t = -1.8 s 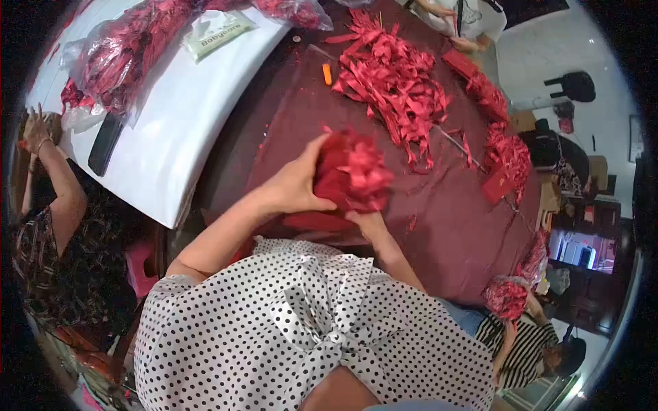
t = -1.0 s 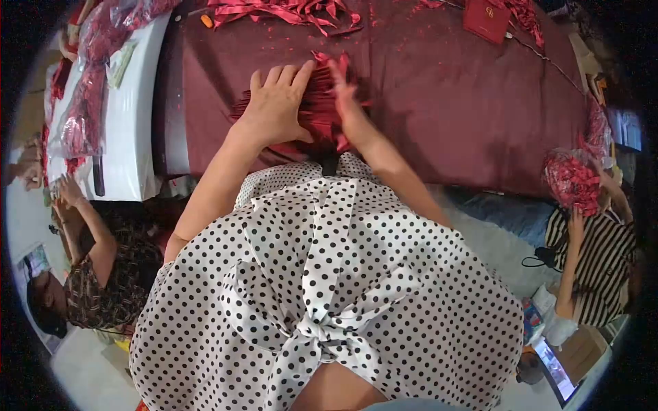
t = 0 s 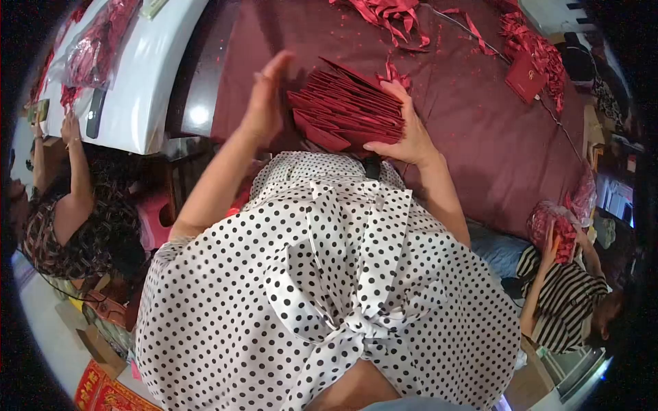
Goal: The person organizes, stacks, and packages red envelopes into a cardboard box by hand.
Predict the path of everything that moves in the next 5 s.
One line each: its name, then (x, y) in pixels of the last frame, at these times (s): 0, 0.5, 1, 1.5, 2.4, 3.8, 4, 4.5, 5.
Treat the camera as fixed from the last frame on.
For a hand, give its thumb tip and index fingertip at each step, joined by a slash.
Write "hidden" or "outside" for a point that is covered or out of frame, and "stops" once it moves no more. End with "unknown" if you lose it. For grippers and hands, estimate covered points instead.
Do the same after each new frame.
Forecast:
stack of red paper bags with ribbon handles: (347, 107) (367, 112) (377, 112) (380, 113) (379, 108) (363, 114) (380, 105) (390, 105) (374, 75)
left hand: (255, 72)/(287, 51) (309, 77)/(338, 68) (351, 129)/(382, 59) (350, 128)/(372, 72) (352, 119)/(365, 66) (343, 142)/(325, 64) (360, 116)/(344, 67) (384, 130)/(414, 81) (361, 65)/(357, 56)
right hand: (369, 144)/(388, 86) (382, 140)/(405, 85) (380, 148)/(399, 85) (441, 114)/(438, 112) (452, 117)/(448, 113) (397, 133)/(395, 86) (410, 128)/(408, 86) (409, 128)/(410, 100) (413, 129)/(419, 107)

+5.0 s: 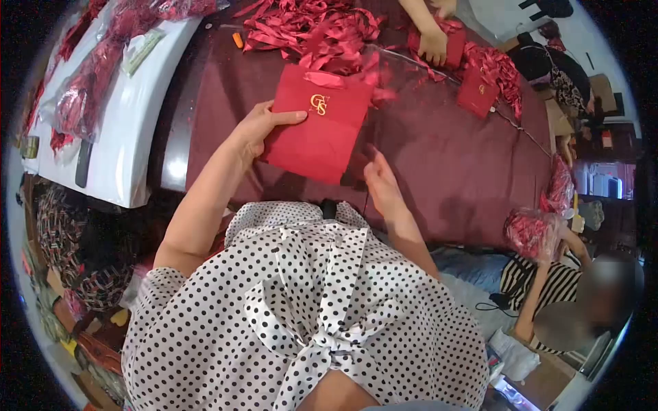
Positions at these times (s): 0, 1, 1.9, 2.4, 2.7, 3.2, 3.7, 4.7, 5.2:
stack of red paper bags with ribbon handles: (319, 121) (333, 143) (322, 139) (327, 146) (330, 140) (334, 133) (323, 159) (316, 172) (306, 153)
left hand: (306, 114)/(304, 105) (312, 156)/(308, 124) (315, 157)/(317, 123) (319, 159)/(318, 124) (316, 158)/(316, 123) (312, 143)/(311, 126) (307, 147)/(312, 142) (291, 153)/(306, 149) (288, 137)/(293, 124)
right hand: (361, 164)/(366, 143) (334, 162)/(334, 139) (284, 137)/(317, 55) (304, 111)/(317, 79) (357, 131)/(365, 64) (362, 168)/(389, 130) (335, 143)/(336, 134) (331, 104)/(336, 100) (353, 137)/(363, 109)

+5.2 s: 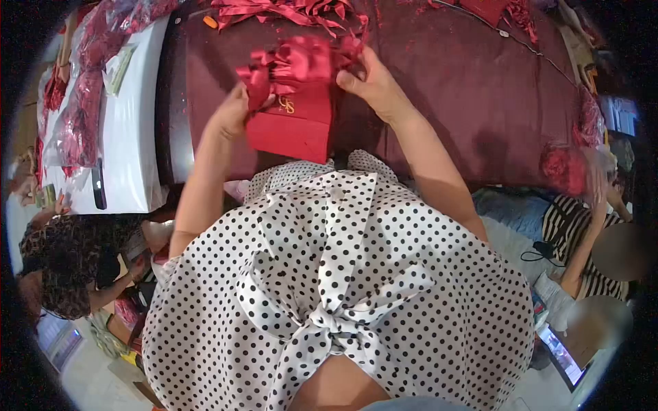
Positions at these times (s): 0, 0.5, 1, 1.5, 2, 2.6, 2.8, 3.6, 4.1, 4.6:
stack of red paper bags with ribbon handles: (293, 108) (312, 99) (304, 99) (310, 96) (311, 111) (499, 189) (532, 195) (620, 174) (598, 185) (591, 177)
left hand: (272, 97)/(275, 84) (298, 106)/(306, 81) (312, 109)/(306, 82) (301, 123)/(277, 87) (288, 124)/(283, 108) (490, 189)/(493, 173) (542, 188)/(529, 152) (625, 171)/(623, 158) (605, 183)/(599, 179) (598, 177)/(595, 165)
right hand: (334, 77)/(343, 48) (324, 125)/(341, 41) (320, 122)/(314, 65) (330, 120)/(328, 77) (331, 137)/(357, 89) (502, 203)/(508, 180) (531, 208)/(532, 189) (605, 198)/(601, 199) (601, 197)/(595, 192) (594, 188)/(586, 190)

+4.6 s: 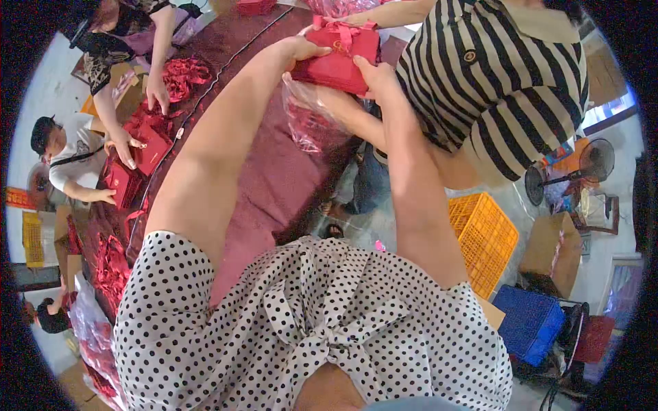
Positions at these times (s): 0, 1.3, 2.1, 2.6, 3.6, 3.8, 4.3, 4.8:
left hand: (334, 47)/(324, 40) (265, 287)/(263, 284) (280, 386)/(282, 383) (318, 398)/(323, 396) (354, 410)/(346, 400) (361, 407)/(351, 397) stops
right hand: (354, 58)/(363, 68) (249, 219)/(241, 194) (249, 372)/(241, 369) (263, 395)/(265, 399) (392, 407)/(392, 408) (391, 399)/(393, 401) (388, 399)/(391, 402) (385, 408)/(388, 404)

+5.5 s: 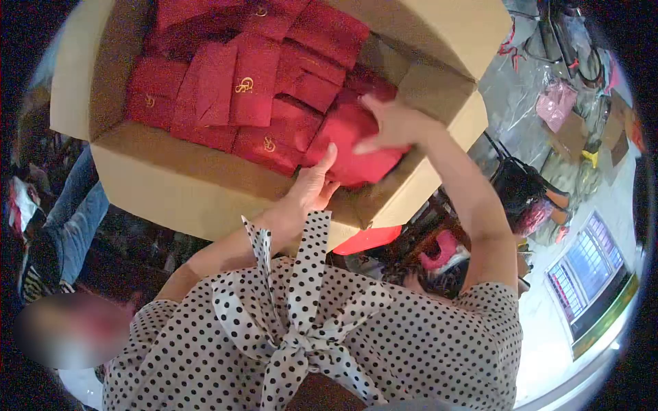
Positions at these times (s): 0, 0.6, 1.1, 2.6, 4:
stack of flat red paper bags with gold logo: (355, 142) (350, 135) (351, 134) (348, 161) (334, 170)
left hand: (335, 146)/(333, 150) (329, 140)/(332, 149) (330, 144)/(329, 146) (329, 181)/(340, 164) (318, 184)/(327, 171)
right hand: (360, 147)/(366, 93) (353, 93)/(379, 55) (358, 101)/(370, 87) (349, 136)/(351, 141) (407, 86)/(407, 73)

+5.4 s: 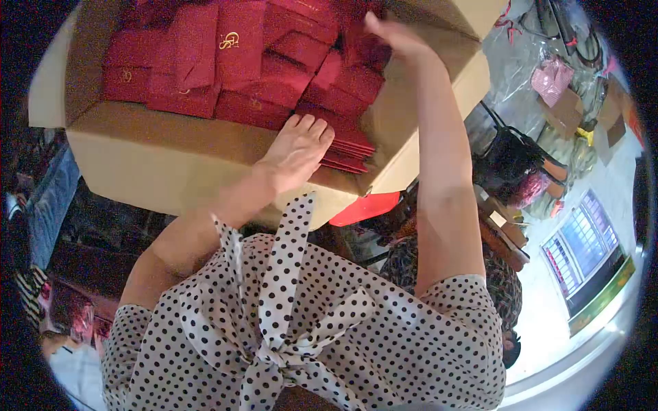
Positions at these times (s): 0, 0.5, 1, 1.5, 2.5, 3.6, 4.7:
stack of flat red paper bags with gold logo: (337, 139) (337, 140) (344, 144) (335, 138) (338, 135) (333, 122) (336, 145)
left hand: (314, 163)/(325, 132) (315, 162)/(326, 132) (327, 163)/(355, 142) (319, 159)/(329, 145) (313, 155)/(328, 140) (320, 128)/(283, 100) (264, 120)/(331, 117)
right hand: (360, 27)/(371, 27) (380, 19)/(414, 11) (346, 132)/(334, 126) (339, 102)/(345, 60) (338, 85)/(357, 50) (348, 131)/(341, 97) (317, 196)/(357, 146)

